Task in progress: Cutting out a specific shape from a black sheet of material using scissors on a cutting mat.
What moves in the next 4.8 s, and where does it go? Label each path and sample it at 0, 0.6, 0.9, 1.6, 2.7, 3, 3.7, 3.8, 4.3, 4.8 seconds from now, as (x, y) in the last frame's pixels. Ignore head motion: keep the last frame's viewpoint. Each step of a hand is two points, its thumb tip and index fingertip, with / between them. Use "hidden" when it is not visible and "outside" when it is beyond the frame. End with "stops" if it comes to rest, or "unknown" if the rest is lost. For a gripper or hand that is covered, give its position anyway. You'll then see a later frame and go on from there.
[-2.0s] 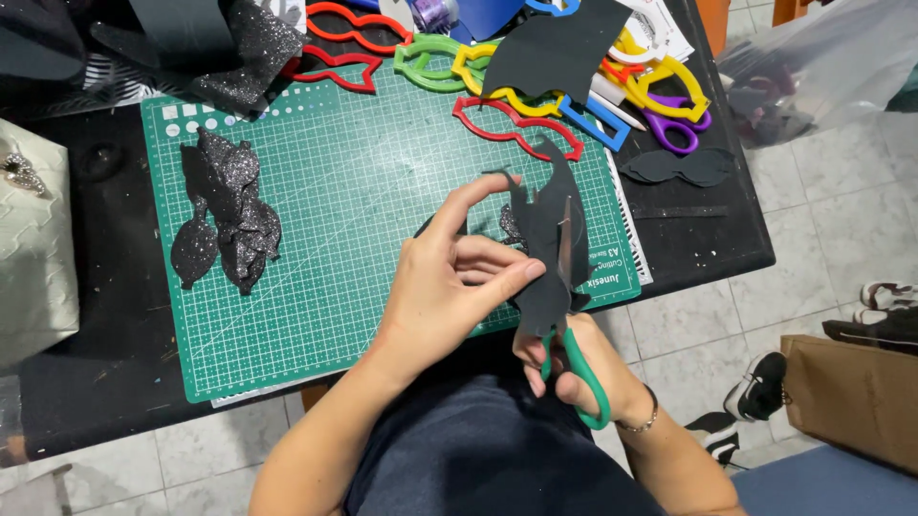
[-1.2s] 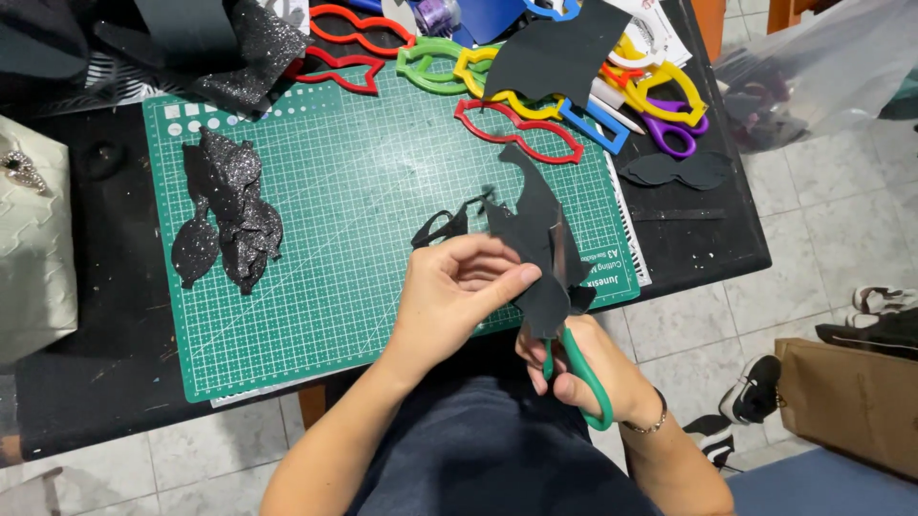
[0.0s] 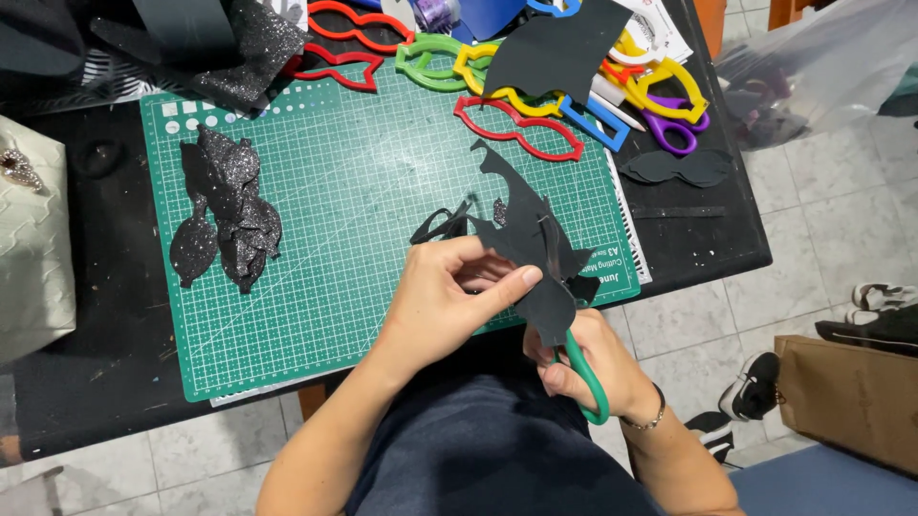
green-handled scissors: (564, 321) (563, 311) (563, 308) (554, 303) (558, 298) (561, 299) (566, 299) (567, 297) (565, 305) (566, 309)
black bow-shaped sheet piece: (535, 254) (537, 255) (537, 257) (534, 257) (532, 257) (533, 260) (534, 263) (533, 264) (528, 268) (529, 272)
left hand: (540, 276)/(526, 270) (531, 249)/(522, 254) (540, 255)/(526, 259) (537, 255)/(528, 278) (538, 249)/(533, 270) (535, 257)/(532, 271) (546, 257)/(538, 259) (544, 259)/(535, 263) stops
right hand: (537, 379)/(547, 373) (554, 381)/(536, 359) (564, 384)/(533, 349) (537, 357)/(509, 349) (546, 368)/(520, 344) (553, 365)/(527, 344) (562, 372)/(535, 362) (564, 372)/(528, 363) (556, 383)/(551, 380) (563, 396)/(539, 357)

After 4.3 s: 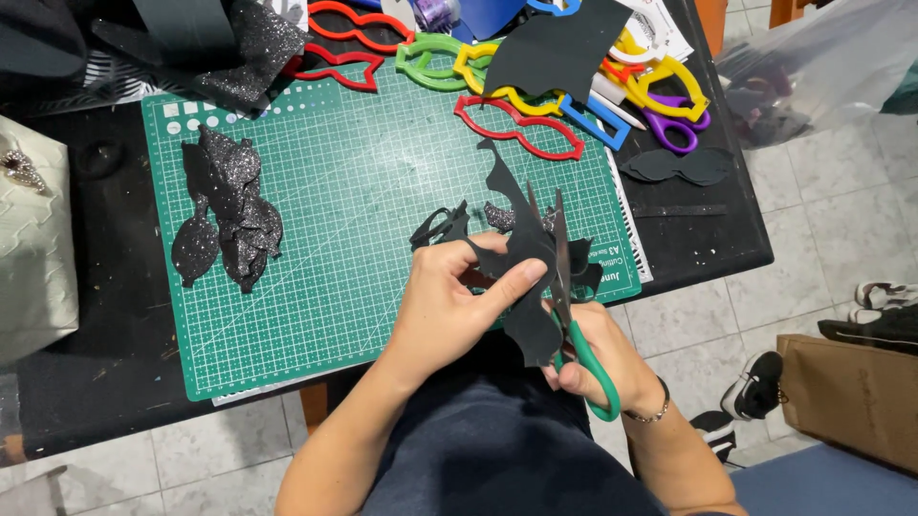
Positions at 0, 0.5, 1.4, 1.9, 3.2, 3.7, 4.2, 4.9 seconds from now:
black bow-shaped sheet piece: (528, 268) (529, 272) (525, 279) (525, 269) (516, 298) (516, 300) (539, 290) (534, 290)
left hand: (541, 263)/(535, 264) (542, 266)/(539, 259) (531, 265)/(530, 215) (536, 256)/(530, 243) (533, 279)/(531, 280) (537, 284)/(534, 282) (549, 269)/(544, 263) (546, 265)/(540, 262)
right hand: (557, 383)/(551, 381) (564, 397)/(540, 358) (569, 389)/(550, 364) (557, 374)/(541, 354) (573, 391)/(563, 360) (565, 380)/(572, 359) (551, 367)/(528, 372) (539, 351)/(532, 368)

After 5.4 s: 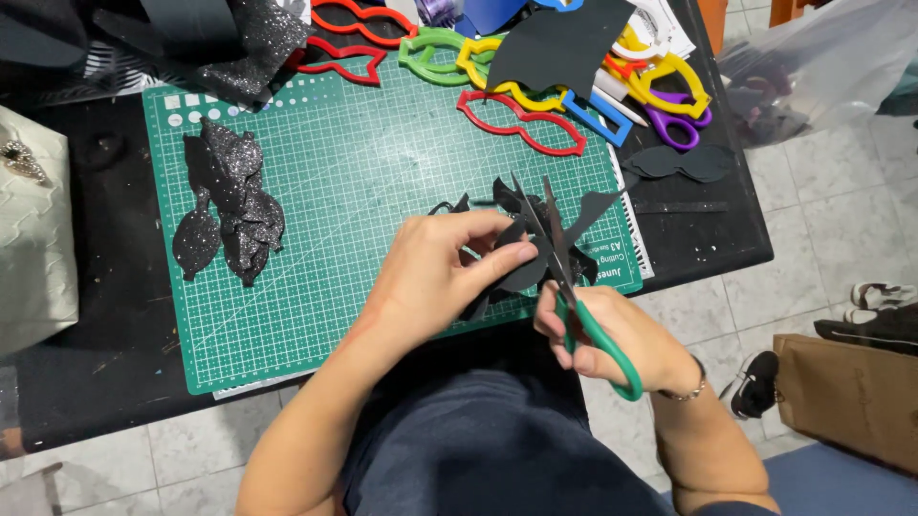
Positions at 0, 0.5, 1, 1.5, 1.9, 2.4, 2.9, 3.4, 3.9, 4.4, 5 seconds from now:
green-handled scissors: (569, 294) (573, 298) (572, 298) (553, 280) (540, 281) (546, 310) (547, 291) (561, 301) stops
black bow-shaped sheet piece: (514, 274) (507, 277) (506, 275) (496, 223) (487, 185) (480, 169) (488, 190) (480, 182) (497, 195) stops
left hand: (524, 249)/(523, 243) (522, 255)/(520, 246) (523, 255)/(523, 250) (541, 260)/(527, 264) (516, 223)/(514, 215) (494, 216)/(493, 224) (506, 246)/(506, 240) (497, 240)/(495, 236) (510, 260)/(512, 259) (512, 264)/(515, 265) (511, 246)/(513, 254)
right hand: (576, 369)/(560, 343) (562, 361)/(577, 342) (557, 359)/(580, 350) (517, 323)/(531, 322) (510, 339)/(518, 323) (538, 382)/(550, 365) (545, 369)/(536, 338) (570, 382)/(558, 354) (566, 384)/(555, 347) (547, 379)/(564, 353) (535, 374)/(555, 346)

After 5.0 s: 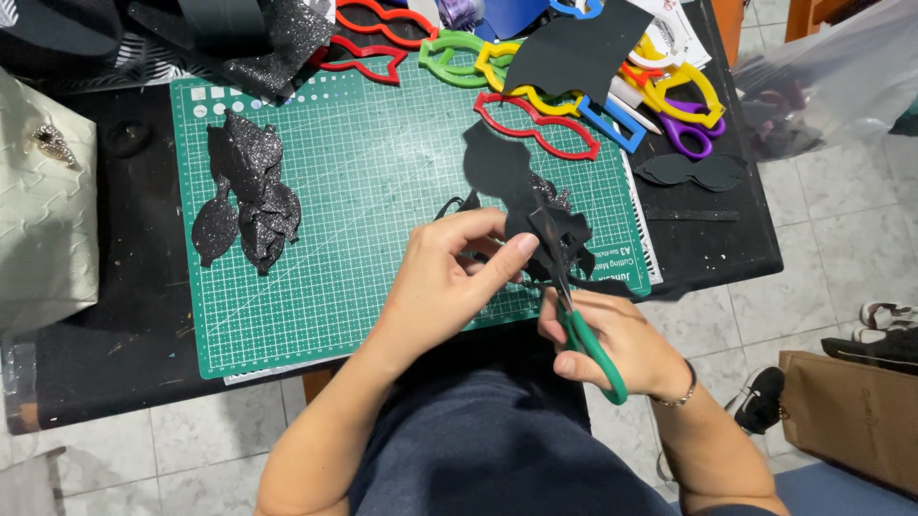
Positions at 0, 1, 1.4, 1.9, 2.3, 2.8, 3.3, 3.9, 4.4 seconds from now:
black bow-shaped sheet piece: (515, 193) (519, 217) (514, 222) (513, 216) (521, 208) (527, 212) (530, 210) (548, 212) (548, 214)
left hand: (524, 242)/(525, 250) (535, 259)/(526, 269) (541, 267)/(533, 281) (525, 257)/(524, 266) (536, 249)/(534, 259) (538, 252)/(524, 265) (531, 254)/(523, 269) (545, 250)/(542, 263) (542, 251)/(541, 269)
right hand: (542, 370)/(562, 345) (594, 384)/(521, 347) (562, 379)/(498, 330) (560, 374)/(529, 356) (549, 368)/(534, 353) (574, 370)/(538, 343) (562, 373)/(555, 356) (584, 379)/(551, 344) (566, 371)/(569, 353)

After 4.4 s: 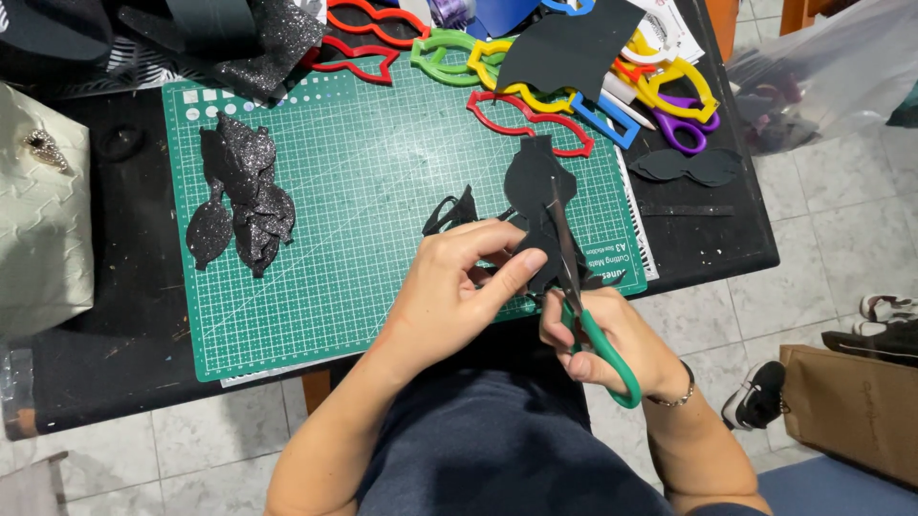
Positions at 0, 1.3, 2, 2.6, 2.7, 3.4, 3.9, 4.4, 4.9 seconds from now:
green-handled scissors: (577, 302) (582, 301) (590, 306) (583, 302) (581, 302) (559, 309) (555, 309) (553, 309) (555, 300)
black bow-shaped sheet piece: (541, 214) (561, 240) (564, 247) (557, 248) (557, 246) (537, 261) (538, 261) (537, 260) (549, 271)
left hand: (535, 251)/(535, 269) (548, 264)/(547, 276) (548, 273)/(547, 285) (543, 266)/(541, 264) (540, 260)/(538, 260) (534, 269)/(529, 268) (532, 268)/(526, 270) (523, 239)/(520, 244) (536, 270)/(517, 282)
right hand: (561, 371)/(565, 352) (595, 390)/(577, 354) (587, 377)/(600, 347) (571, 373)/(595, 347) (567, 369)/(590, 344) (551, 382)/(528, 343) (533, 369)/(539, 357) (532, 375)/(535, 357) (555, 380)/(506, 343)

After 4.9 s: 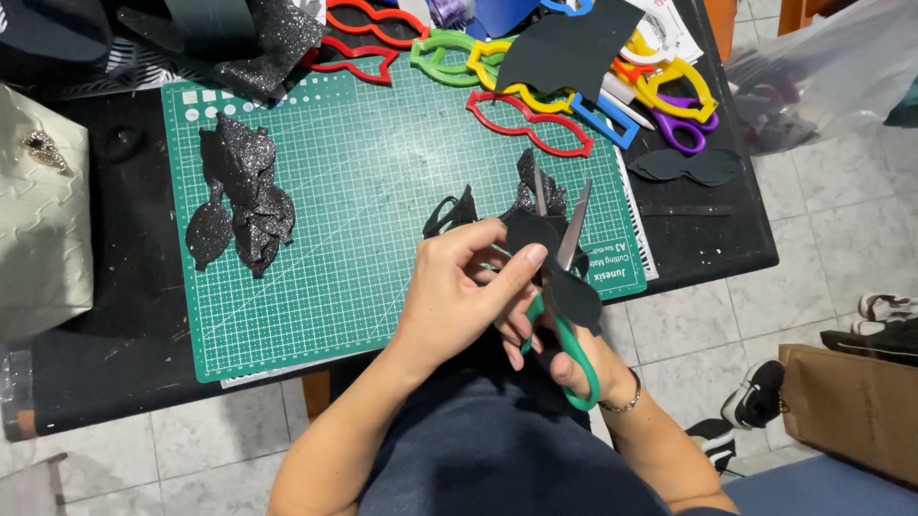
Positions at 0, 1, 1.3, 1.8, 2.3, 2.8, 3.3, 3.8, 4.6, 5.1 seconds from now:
black bow-shaped sheet piece: (552, 267) (549, 273) (544, 277) (539, 282) (533, 282) (529, 275) (527, 283) (523, 283) (521, 291) (518, 292)
left hand: (540, 266)/(520, 278) (542, 264)/(516, 277) (524, 256)/(509, 268) (536, 257)/(525, 261) (528, 254)/(524, 267) (530, 250)/(531, 255) (537, 253)/(536, 260) (534, 256)/(538, 260) (541, 264)/(545, 268) (536, 269)/(540, 272)
right hand: (559, 377)/(509, 340) (552, 361)/(520, 332) (553, 358)/(538, 344) (555, 358)/(525, 344) (547, 366)/(541, 364) (549, 366)/(555, 358) (556, 374)/(542, 341) (555, 368)/(566, 347) (566, 372)/(572, 342) (563, 368)/(581, 346)

